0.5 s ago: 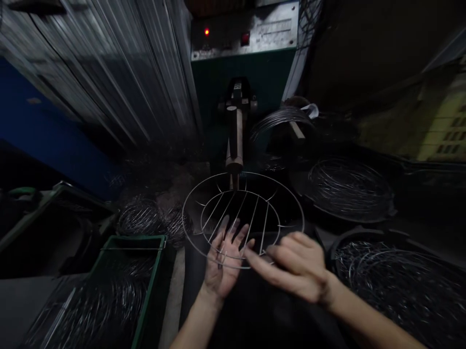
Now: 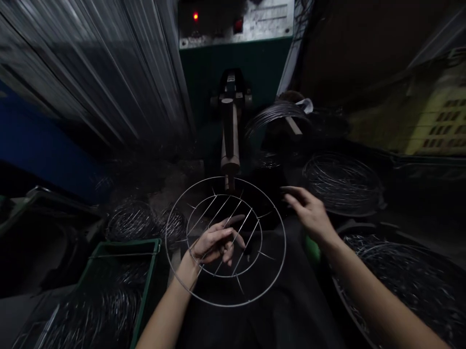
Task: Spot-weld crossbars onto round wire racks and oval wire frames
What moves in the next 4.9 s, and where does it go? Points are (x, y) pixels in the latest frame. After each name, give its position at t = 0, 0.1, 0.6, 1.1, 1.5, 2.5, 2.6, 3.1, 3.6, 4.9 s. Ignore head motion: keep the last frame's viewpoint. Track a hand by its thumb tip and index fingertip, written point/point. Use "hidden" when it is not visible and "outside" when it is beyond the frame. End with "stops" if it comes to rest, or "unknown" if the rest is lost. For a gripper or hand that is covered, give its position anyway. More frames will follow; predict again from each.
round wire rack with crossbars: (225, 238) (225, 236) (224, 234) (222, 234) (222, 232) (216, 225) (218, 225) (211, 226) (210, 218) (203, 212)
left hand: (230, 230)/(242, 217) (229, 223)/(240, 213) (228, 219)/(238, 213) (228, 218)/(238, 213) (226, 214)/(237, 209) (224, 208)/(235, 204) (225, 208)/(236, 206) (216, 207)/(224, 205) (213, 200)/(220, 198) (205, 195)/(213, 190)
right hand: (286, 199)/(281, 190) (263, 196)/(260, 186) (245, 188)/(246, 189) (241, 190)/(246, 186) (239, 185)/(240, 187) (239, 180)/(238, 179) (251, 184)/(248, 180) (240, 187)/(240, 185) (241, 181)/(242, 180) (239, 181)/(241, 181)

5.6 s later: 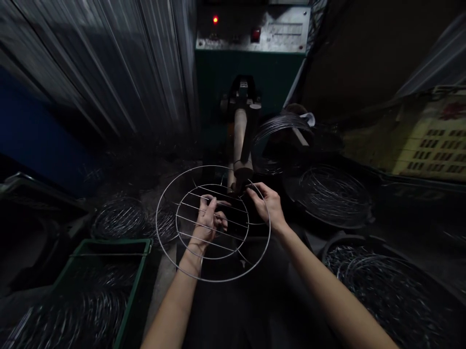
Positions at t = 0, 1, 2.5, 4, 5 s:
round wire rack with crossbars: (213, 222) (215, 218) (209, 210) (210, 210) (208, 221)
left hand: (218, 197)/(213, 201) (216, 198)/(212, 200) (208, 195)/(202, 195) (208, 203)/(200, 195) (212, 195)/(212, 187)
right hand: (249, 188)/(247, 189) (262, 213)/(257, 203) (259, 202)/(256, 194) (257, 205)/(256, 198) (250, 192)/(251, 193)

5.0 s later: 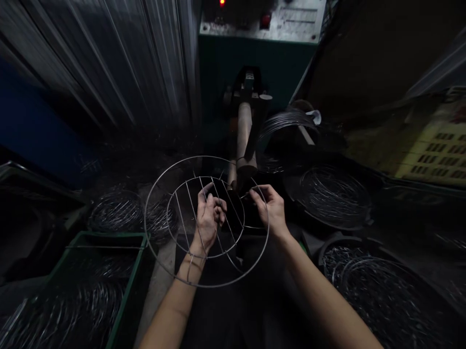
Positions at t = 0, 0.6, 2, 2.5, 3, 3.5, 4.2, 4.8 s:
round wire rack with crossbars: (207, 219) (209, 213) (208, 210) (206, 209) (207, 213) (205, 211) (203, 216) (208, 214)
left hand: (212, 194)/(212, 184) (210, 190)/(211, 182) (209, 185)/(209, 191) (208, 186)/(208, 192) (206, 192)/(203, 196) (203, 192)/(200, 196) (198, 196)/(195, 199) (203, 194)/(201, 198)
right hand: (251, 191)/(252, 192) (247, 183)/(248, 186) (248, 183)/(249, 184) (247, 182)/(248, 182) (257, 204)/(252, 198) (259, 205)/(257, 195) (253, 225)/(258, 200) (249, 235)/(274, 182)

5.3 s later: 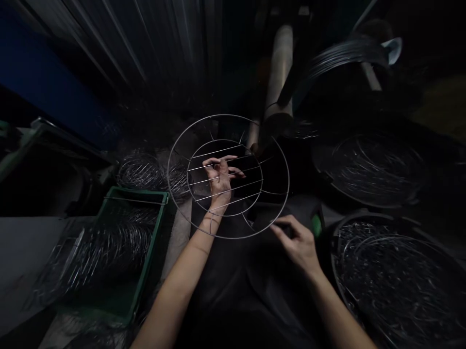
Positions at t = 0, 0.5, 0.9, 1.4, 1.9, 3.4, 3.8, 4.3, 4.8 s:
round wire rack with crossbars: (227, 176) (236, 191) (235, 208) (241, 226) (249, 217) (258, 220) (249, 216) (244, 217) (242, 217)
left hand: (223, 160)/(219, 163) (233, 177)/(226, 179) (233, 194)/(228, 196) (235, 213)/(233, 215) (238, 209)/(234, 214) unknown
right hand: (271, 223)/(271, 221) (283, 257)/(289, 256) (296, 274)/(300, 271) (296, 299)/(298, 302) (314, 281)/(319, 274) (279, 199)/(277, 198) (286, 223)/(289, 209) (300, 253)/(296, 217) (291, 252)/(298, 233)

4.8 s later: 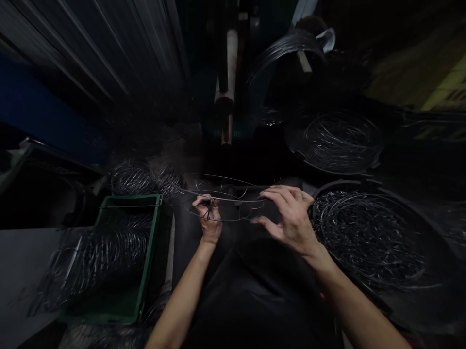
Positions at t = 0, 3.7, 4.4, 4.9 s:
round wire rack with crossbars: (222, 199) (231, 207) stops
right hand: (254, 212)/(259, 197) (311, 42)/(309, 38) unknown

